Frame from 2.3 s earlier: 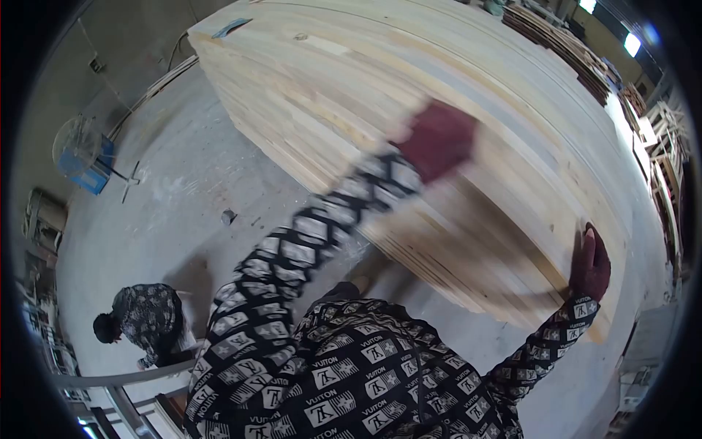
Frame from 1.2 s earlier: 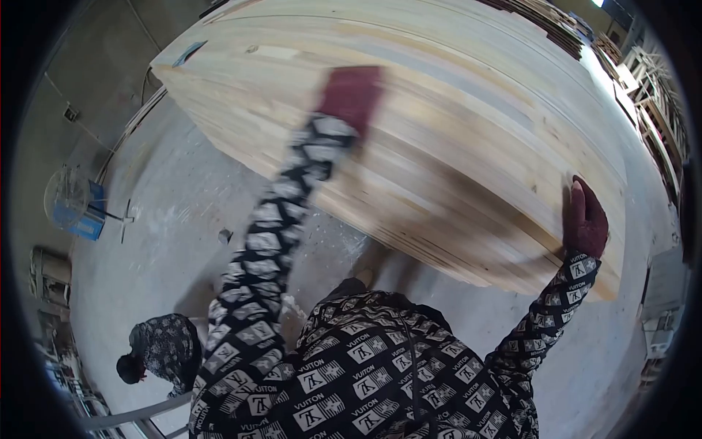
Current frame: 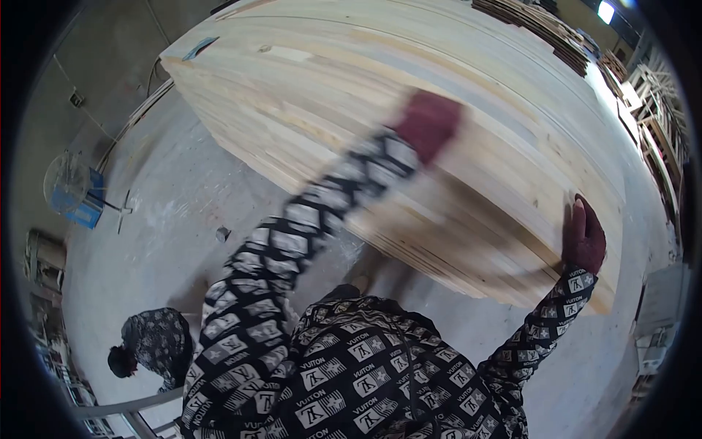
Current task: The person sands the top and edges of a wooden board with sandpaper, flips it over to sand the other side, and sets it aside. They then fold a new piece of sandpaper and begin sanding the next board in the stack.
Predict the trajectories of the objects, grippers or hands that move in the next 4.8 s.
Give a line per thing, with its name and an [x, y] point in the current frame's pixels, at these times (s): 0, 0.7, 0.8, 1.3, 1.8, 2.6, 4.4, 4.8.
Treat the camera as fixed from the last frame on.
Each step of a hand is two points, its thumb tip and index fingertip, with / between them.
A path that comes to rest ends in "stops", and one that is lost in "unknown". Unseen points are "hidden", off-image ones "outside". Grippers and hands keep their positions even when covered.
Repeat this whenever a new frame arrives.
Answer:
folded reddish-brown sandpaper: [438, 106] [493, 131] [393, 75] [533, 148] [329, 42] [397, 35] [494, 176] [300, 72]
left hand: [449, 123]/[454, 114] [492, 148]/[494, 135] [408, 87]/[408, 81] [536, 177]/[537, 163] [370, 44]/[362, 44] [426, 51]/[422, 46] [509, 202]/[510, 191] [328, 77]/[326, 70]

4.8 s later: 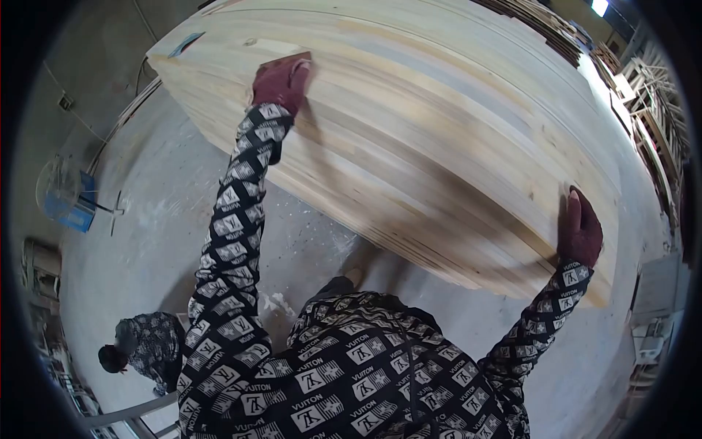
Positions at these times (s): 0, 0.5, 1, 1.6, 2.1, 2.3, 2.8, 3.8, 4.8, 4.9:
folded reddish-brown sandpaper: [286, 65] [490, 145] [446, 83] [581, 173] [571, 206] [417, 119] [604, 270] [469, 136] [569, 212] [607, 259]
left hand: [315, 69]/[314, 62] [495, 173]/[505, 157] [457, 107]/[451, 99] [564, 212]/[584, 194] [304, 25]/[307, 28] [307, 34]/[304, 36] [301, 29]/[297, 31] [276, 40]/[264, 39] [278, 39]/[271, 38] [278, 40]/[271, 39]
right hand: [576, 197]/[575, 191] [578, 195]/[576, 191] [578, 195]/[576, 189] [578, 199]/[575, 177] [552, 207]/[560, 198] [409, 144]/[415, 126] [597, 258]/[599, 257] [473, 167]/[472, 152] [557, 220]/[558, 212] [602, 254]/[603, 249]

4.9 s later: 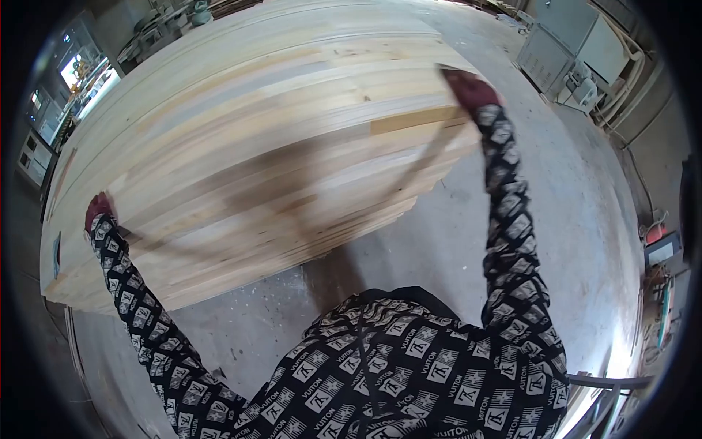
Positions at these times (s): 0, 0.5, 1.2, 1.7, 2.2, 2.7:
folded reddish-brown sandpaper: [455, 76] [290, 116] [277, 123] [464, 78] [413, 68] [284, 109]
right hand: [446, 77]/[446, 74] [291, 137]/[290, 124] [283, 145]/[278, 133] [449, 72]/[455, 75] [413, 76]/[404, 69] [300, 118]/[287, 110]

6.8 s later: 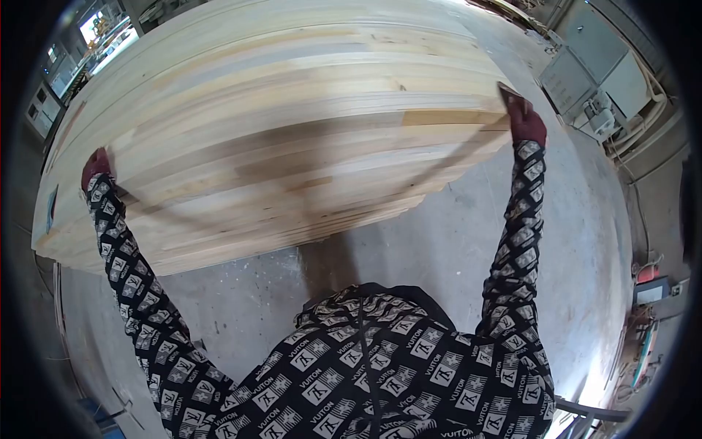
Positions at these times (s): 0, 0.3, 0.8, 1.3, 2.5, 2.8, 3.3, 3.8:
folded reddish-brown sandpaper: [509, 94] [368, 83] [517, 97] [266, 100] [119, 177] [314, 91] [103, 179] [253, 95]
left hand: [102, 147]/[99, 151] [100, 148]/[98, 152] [102, 148]/[99, 151] [113, 139]/[101, 127] [145, 171]/[141, 157] [325, 111]/[324, 102] [122, 166]/[123, 158] [271, 113]/[264, 101]
right hand: [506, 96]/[509, 95] [362, 103]/[364, 90] [508, 91]/[510, 94] [255, 141]/[258, 112] [400, 52]/[395, 49] [400, 51]/[391, 51] [405, 49]/[396, 51] [409, 52]/[400, 53]

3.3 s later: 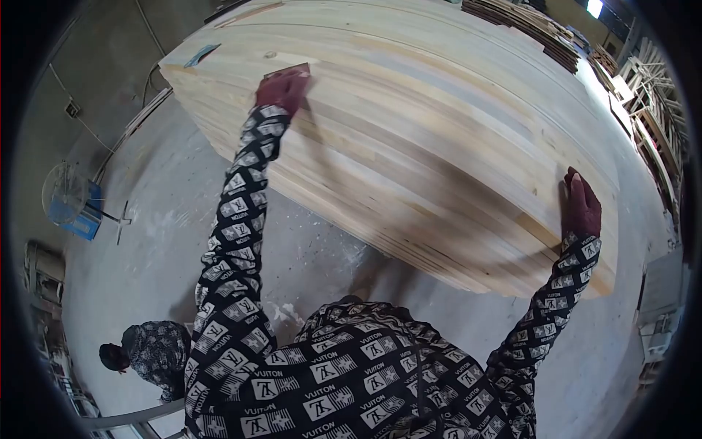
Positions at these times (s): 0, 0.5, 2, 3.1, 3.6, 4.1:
folded reddish-brown sandpaper: [288, 75] [459, 122] [478, 129] [303, 79] [454, 127] [504, 155]
left hand: [314, 80]/[317, 74] [463, 146]/[464, 133] [489, 151]/[486, 142] [337, 92]/[336, 83] [452, 148]/[454, 138] [482, 149]/[483, 138]

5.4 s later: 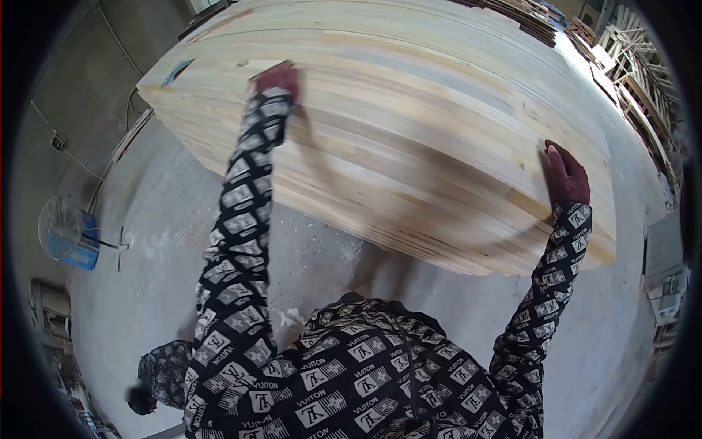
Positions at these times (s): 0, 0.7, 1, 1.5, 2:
folded reddish-brown sandpaper: [272, 72] [295, 80] [459, 121] [284, 83] [457, 125]
left hand: [307, 73]/[302, 71] [317, 89]/[321, 81] [442, 133]/[442, 119] [309, 92]/[311, 82] [459, 144]/[465, 129]

